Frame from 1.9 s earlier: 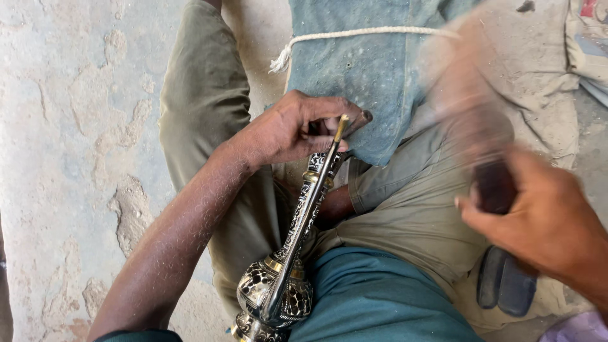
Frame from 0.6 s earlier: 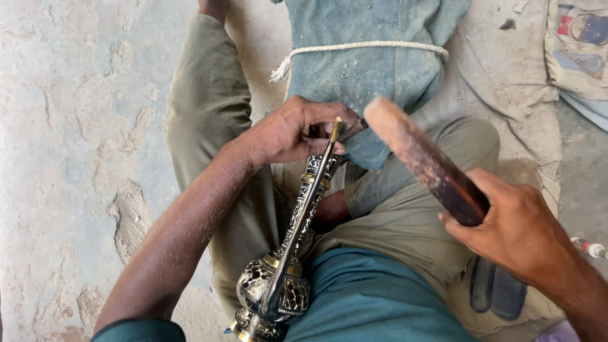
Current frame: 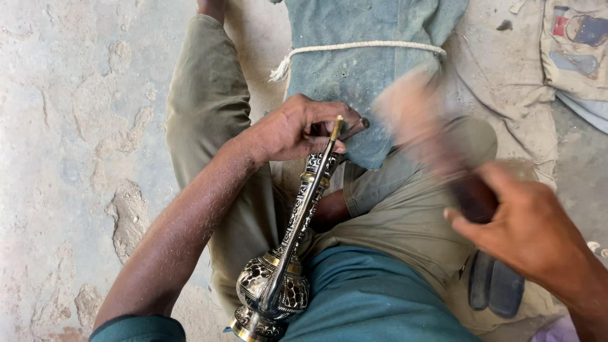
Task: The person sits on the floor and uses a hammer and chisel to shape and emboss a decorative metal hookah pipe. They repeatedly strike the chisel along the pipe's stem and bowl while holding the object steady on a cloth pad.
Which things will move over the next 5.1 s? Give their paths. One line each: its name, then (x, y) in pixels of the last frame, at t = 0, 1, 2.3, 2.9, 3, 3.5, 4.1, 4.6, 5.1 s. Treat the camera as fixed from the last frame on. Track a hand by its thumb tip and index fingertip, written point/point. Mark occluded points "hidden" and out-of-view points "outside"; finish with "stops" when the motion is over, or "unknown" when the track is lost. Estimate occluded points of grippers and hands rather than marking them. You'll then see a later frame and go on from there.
engraved black and brass hookah: (289, 245) (300, 239) stops
small steel chisel: (351, 132) (336, 108) (346, 113) (342, 118) (344, 119) (359, 127) (357, 129) (364, 123) (364, 123)
wooden mallet stick: (443, 157) (508, 107) (495, 86) (443, 111) (496, 84) (511, 106) (440, 143) (531, 142) (531, 167)
left hand: (346, 151)/(362, 121) (344, 131)/(331, 114) (348, 137)/(348, 110) (346, 141)/(345, 112) (346, 146)/(350, 111) (357, 150)/(370, 117) (358, 149)/(369, 121) (360, 147)/(374, 113) (361, 148)/(375, 116)
right hand: (448, 221)/(477, 202) (475, 164)/(484, 128) (480, 125)/(494, 91) (498, 142)/(487, 108) (495, 120)/(509, 85) (467, 163)/(478, 148) (483, 192)/(482, 161) (468, 169)/(481, 156) (502, 158)/(541, 139)

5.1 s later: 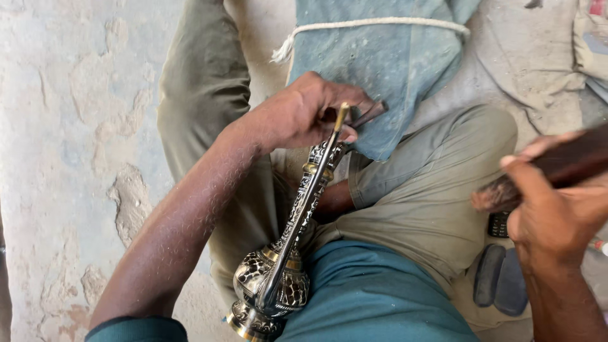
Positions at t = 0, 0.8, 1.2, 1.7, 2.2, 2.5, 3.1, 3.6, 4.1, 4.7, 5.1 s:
engraved black and brass hookah: (290, 239) (303, 234) (293, 247) (295, 240) (293, 248) (299, 251) (291, 250) stops
small steel chisel: (365, 117) (279, 197) (265, 180) (245, 176) (291, 163) (323, 151) (340, 157) stops
wooden mallet stick: (551, 169) (382, 187) (362, 203) (381, 200) (396, 206) (497, 204) (522, 131) (503, 130) (479, 145) (476, 149) (555, 99)
left hand: (360, 145)/(377, 109) (280, 206)/(290, 220) (260, 181)/(270, 193) (248, 179)/(258, 189) (293, 173)/(296, 176) (332, 174)/(340, 151) (336, 184)/(344, 145) (338, 184)/(349, 143) stops
right hand: (519, 160)/(566, 139) (382, 228)/(380, 202) (344, 196)/(347, 161) (379, 190)/(369, 162) (378, 191)/(391, 151) (472, 215)/(477, 189) (488, 209)/(495, 183) (533, 183)/(525, 154) (517, 188)/(511, 148) (509, 190)/(505, 161) (532, 194)/(538, 172)

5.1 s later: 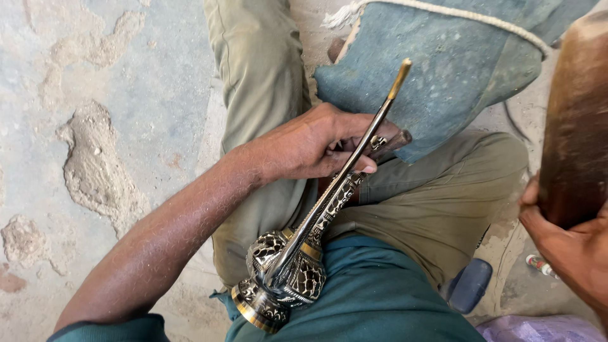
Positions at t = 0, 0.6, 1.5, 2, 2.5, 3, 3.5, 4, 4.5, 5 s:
small steel chisel: (389, 146) (382, 153) (381, 153) (379, 153) (383, 154) (384, 157) (386, 155) (391, 156) (388, 160) (385, 152)
wooden mallet stick: (576, 133) (500, 156) (588, 172) (480, 183) (512, 173) (572, 225) (575, 216) (542, 171) (484, 187) (520, 177)
left hand: (377, 172)/(401, 133) (373, 174)/(394, 139) (370, 175)/(391, 144) (371, 176)/(393, 147) (370, 174)/(392, 145) (371, 177)/(393, 151) (373, 175)/(396, 146) (377, 180)/(405, 149) (374, 184)/(402, 160) (374, 169)/(402, 141)
right hand: (526, 210)/(539, 192) (512, 210)/(522, 187) (522, 216)/(540, 191) (521, 220)/(534, 203) (514, 219)/(534, 192) (526, 203)/(539, 197) (518, 219)/(538, 209) (514, 224)/(531, 204) (509, 228)/(530, 209) (488, 222)/(503, 206)

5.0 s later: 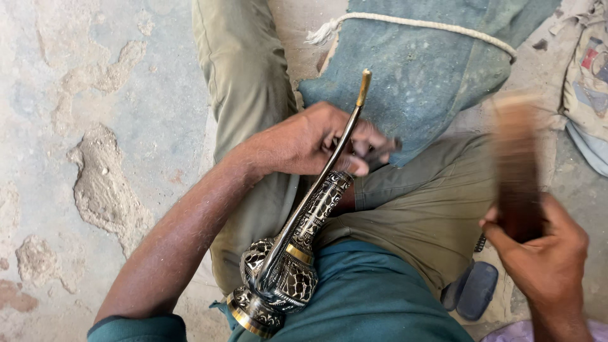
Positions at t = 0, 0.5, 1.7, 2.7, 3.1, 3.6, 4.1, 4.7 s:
engraved black and brass hookah: (300, 239) (329, 235) (327, 220) (324, 232) (320, 234) (317, 235) (318, 236) (323, 237)
small steel chisel: (378, 153) (307, 166) (353, 145) (381, 162) (379, 165) (377, 166) (379, 168) (383, 171)
wooden mallet stick: (519, 176) (481, 190) (499, 179) (432, 186) (447, 179) (415, 197) (421, 192) (425, 196)
left hand: (368, 170)/(394, 143) (308, 179)/(316, 195) (355, 167)/(353, 155) (371, 181)/(389, 149) (368, 181)/(387, 151) (363, 181)/(387, 153) (363, 182)/(388, 156) (371, 184)/(398, 161)
right hand: (490, 222)/(504, 206) (446, 208)/(459, 191) (458, 212)/(478, 198) (422, 239)/(445, 221) (429, 232)/(447, 213) (417, 240)/(431, 225) stops

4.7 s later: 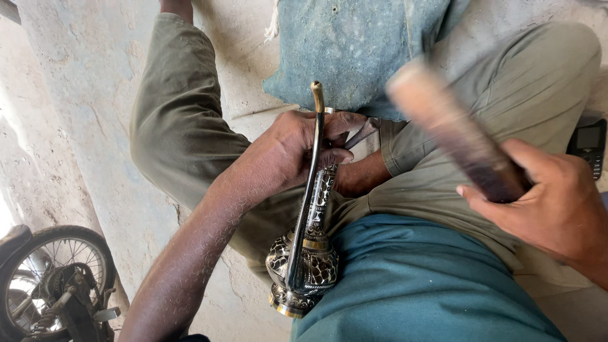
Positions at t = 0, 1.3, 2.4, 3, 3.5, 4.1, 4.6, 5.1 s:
small steel chisel: (357, 137) (357, 136) (306, 136) (326, 159) (330, 169) (327, 167) (331, 169) (336, 162)
wooden mallet stick: (460, 135) (504, 133) (540, 111) (481, 126) (457, 146) (485, 105) (435, 154) (447, 126)
left hand: (351, 155)/(370, 121) (348, 158)/(366, 117) (328, 157)/(334, 116) (326, 182)/(329, 159) (331, 188)/(329, 164) (330, 187)/(327, 160) (331, 187)/(330, 158) (334, 186)/(332, 152)
right hand: (464, 188)/(483, 169) (482, 191)/(500, 170) (487, 163)/(503, 142) (502, 164)/(505, 129) (513, 171)/(500, 134) (492, 166)/(491, 132) (495, 174)/(483, 141) (473, 160)/(473, 135)

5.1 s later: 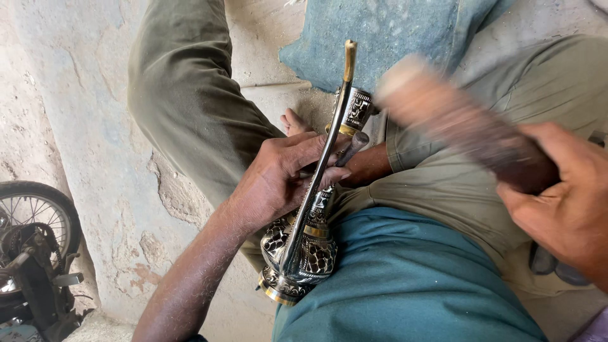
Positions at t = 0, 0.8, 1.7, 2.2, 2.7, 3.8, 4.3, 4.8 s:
small steel chisel: (350, 152) (352, 151) (352, 169) (349, 167) (343, 162) (339, 158) stops
wooden mallet stick: (470, 128) (461, 139) (489, 153) (469, 151) (474, 124) (554, 142) (487, 105) (535, 160)
left hand: (344, 177)/(348, 140) (344, 177)/(349, 140) (343, 193)/(351, 165) (342, 193)/(351, 155) (340, 187)/(349, 146) (330, 179)/(333, 158) (331, 177)/(335, 152) (327, 177)/(333, 132)
right hand: (491, 168)/(497, 142) (501, 175)/(503, 140) (492, 200)/(506, 176) (490, 190)/(493, 164) (485, 179)/(491, 148) (501, 167)/(508, 152) (497, 168)/(503, 140) (488, 148)/(512, 122)

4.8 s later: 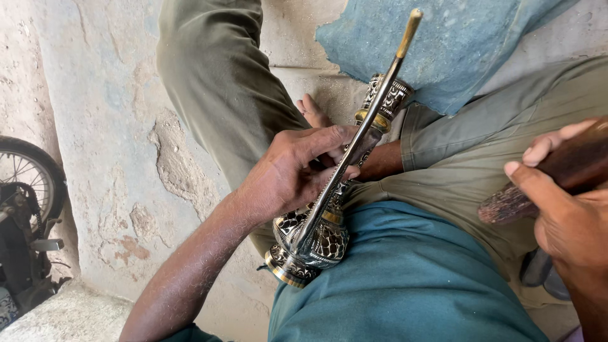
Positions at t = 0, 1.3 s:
wooden mallet stick: (561, 173) (501, 137)
left hand: (345, 170)/(359, 125) (357, 185)/(367, 146)
right hand: (512, 157)/(541, 133) (521, 192)/(538, 167)

